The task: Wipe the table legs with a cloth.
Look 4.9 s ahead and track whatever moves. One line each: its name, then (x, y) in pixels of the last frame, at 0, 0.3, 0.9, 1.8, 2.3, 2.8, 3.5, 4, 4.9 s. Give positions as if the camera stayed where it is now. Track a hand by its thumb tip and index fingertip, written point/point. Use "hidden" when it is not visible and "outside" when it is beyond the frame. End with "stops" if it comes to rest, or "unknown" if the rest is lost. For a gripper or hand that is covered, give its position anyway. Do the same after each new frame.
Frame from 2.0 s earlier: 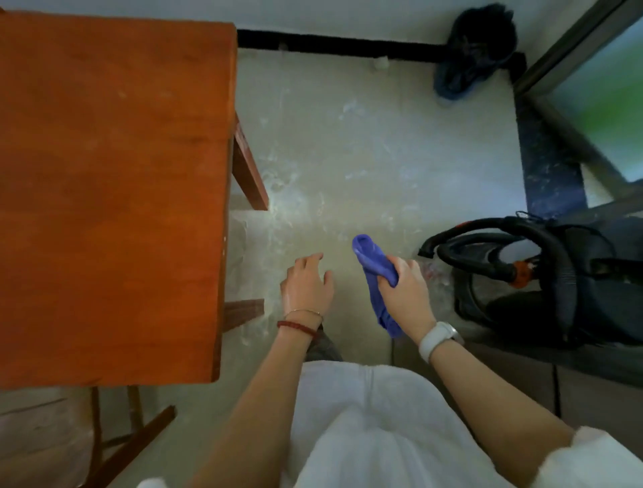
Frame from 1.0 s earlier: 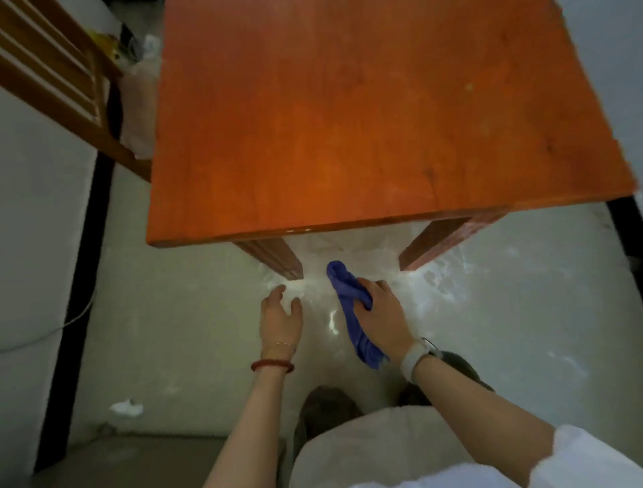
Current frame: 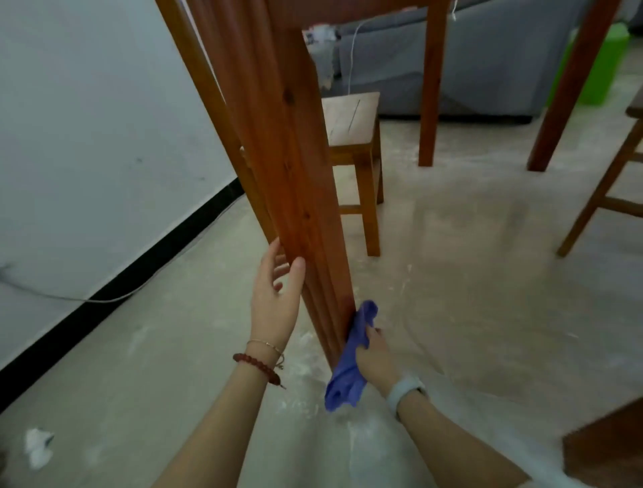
purple cleaning cloth: (351, 357) (365, 278) (276, 228) (346, 359) (547, 413) outside outside outside outside
left hand: (299, 254)/(281, 230) (312, 286)/(294, 261) (294, 295)/(297, 266) (276, 335)/(279, 319) (519, 374)/(485, 299) outside/(613, 214) outside outside outside
right hand: (356, 340)/(350, 333) (371, 282)/(372, 259) (294, 260)/(285, 228) (354, 358)/(334, 349) (557, 382)/(532, 345) outside outside outside outside

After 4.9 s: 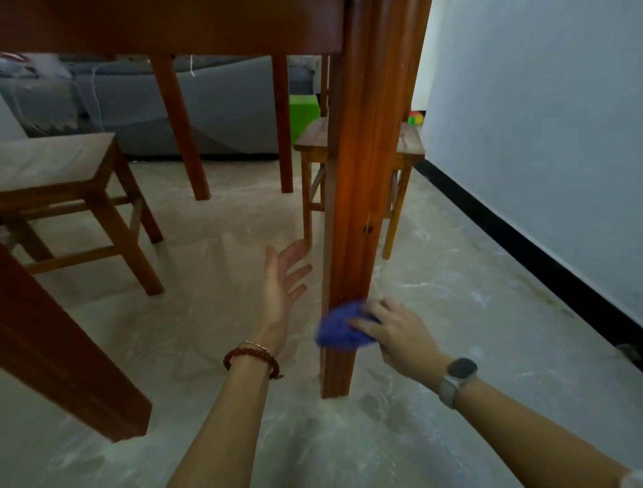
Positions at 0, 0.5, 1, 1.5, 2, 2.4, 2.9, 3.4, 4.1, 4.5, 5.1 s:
purple cleaning cloth: (348, 326) (350, 305) (344, 312) (403, 309) (370, 207) (420, 77) (400, 122) (387, 213) (378, 274) (378, 333) (380, 369)
left hand: (274, 245)/(306, 237) (285, 268)/(316, 267) (294, 284)/(311, 281) (341, 246)/(329, 235) (337, 180)/(321, 168) (337, 179)/(346, 169) (337, 181)/(338, 169) (344, 192)/(349, 179) (349, 250)/(345, 242) (347, 258)/(342, 252) (338, 315)/(334, 308)
right hand: (366, 335)/(350, 310) (358, 316)/(342, 310) (346, 320)/(334, 309) (422, 309)/(399, 292) (373, 240)/(368, 200) (424, 82)/(426, 30) (402, 105)/(402, 68) (387, 187)/(384, 166) (382, 263)/(374, 243) (373, 302)/(367, 301) (380, 338)/(372, 340)

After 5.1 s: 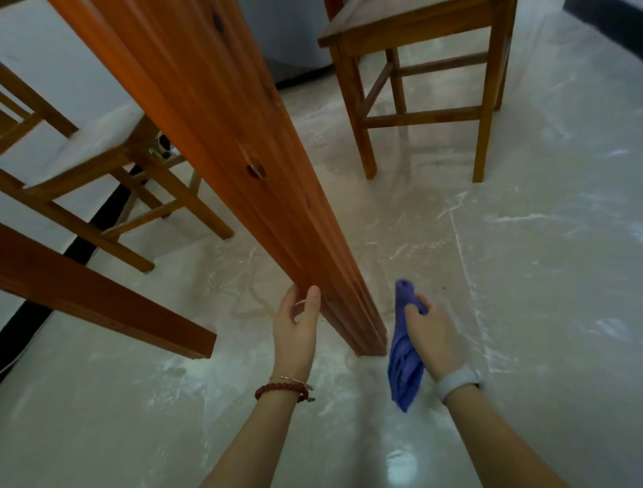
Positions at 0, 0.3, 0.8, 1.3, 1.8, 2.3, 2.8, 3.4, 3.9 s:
purple cleaning cloth: (405, 344) (392, 417) (371, 395) (325, 385) (232, 225) (312, 323) (378, 416) (367, 295) (463, 439)
left hand: (316, 284)/(315, 273) (318, 283)/(317, 275) (304, 292)/(309, 281) (319, 349)/(317, 342) (205, 183)/(196, 145) (295, 296)/(284, 265) (370, 389)/(374, 372) (307, 321)/(295, 306) (362, 376)/(345, 352)
right hand: (410, 304)/(400, 306) (388, 373)/(387, 383) (381, 362)/(373, 352) (323, 352)/(320, 342) (325, 252)/(320, 224) (373, 311)/(373, 281) (407, 379)/(406, 361) (367, 283)/(385, 255) (448, 384)/(448, 373)

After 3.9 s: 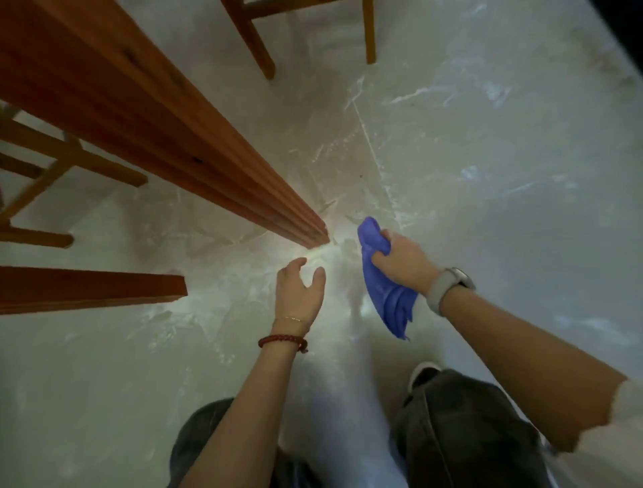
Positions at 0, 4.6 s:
purple cleaning cloth: (386, 278) (216, 94)
left hand: (318, 266)/(302, 255) (242, 135)/(187, 151)
right hand: (372, 251)/(372, 244) (238, 88)/(215, 99)

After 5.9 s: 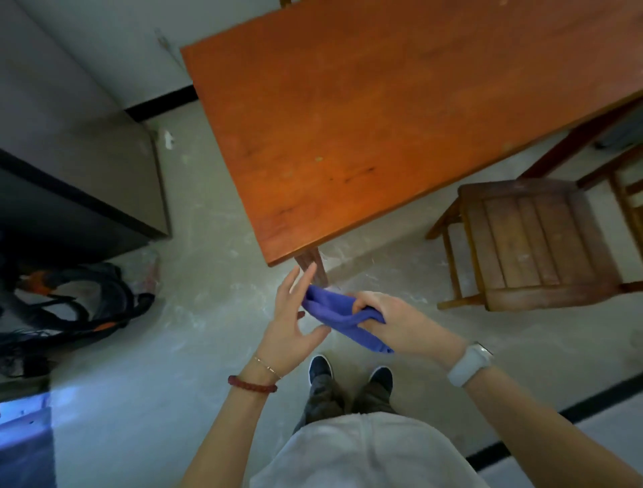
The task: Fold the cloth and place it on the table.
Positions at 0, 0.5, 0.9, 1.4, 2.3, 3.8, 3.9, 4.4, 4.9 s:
purple cleaning cloth: (345, 316) (327, 324) (320, 305) (293, 304) (283, 312) (309, 328) (308, 326) (309, 322) (305, 309)
left hand: (334, 319)/(319, 266) (307, 318)/(304, 312) (273, 315)/(259, 326) (266, 291)/(291, 293) (267, 307)/(263, 297) (283, 323)/(297, 303) (281, 320)/(295, 304) (279, 291)/(278, 294) (245, 269)/(257, 269)
right hand: (358, 319)/(355, 320) (343, 278)/(329, 283) (384, 260)/(377, 255) (289, 338)/(275, 311) (316, 305)/(315, 290) (342, 314)/(348, 307) (345, 313)/(350, 307) (345, 284)/(347, 277) (346, 271)/(346, 272)

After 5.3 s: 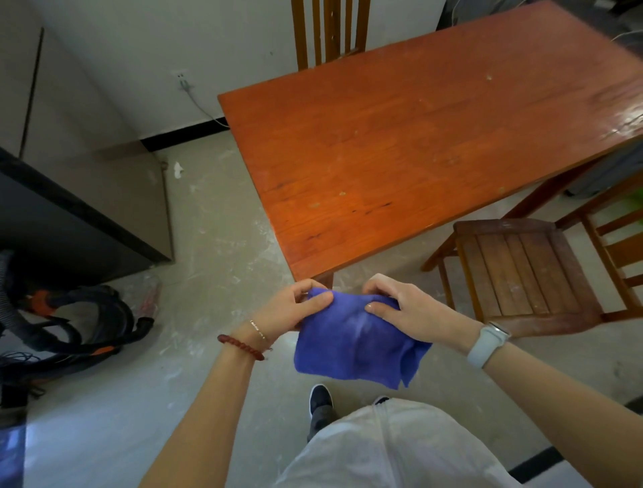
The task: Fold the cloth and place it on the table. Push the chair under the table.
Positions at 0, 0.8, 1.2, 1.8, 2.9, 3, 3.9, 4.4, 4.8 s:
purple cleaning cloth: (358, 339) (358, 288) (337, 249) (325, 236) stops
wooden slat-back chair: (527, 275) (527, 275) (527, 275) (527, 275) (527, 275) (527, 275) (519, 270) (509, 265) (491, 261)
left hand: (338, 293)/(334, 297) (326, 262)/(356, 274) (316, 242)/(316, 240) (342, 247)/(325, 228) outside outside outside outside outside
right hand: (362, 303)/(358, 298) (344, 307)/(334, 281) (355, 248)/(361, 240) (389, 255)/(394, 230) outside outside outside outside outside

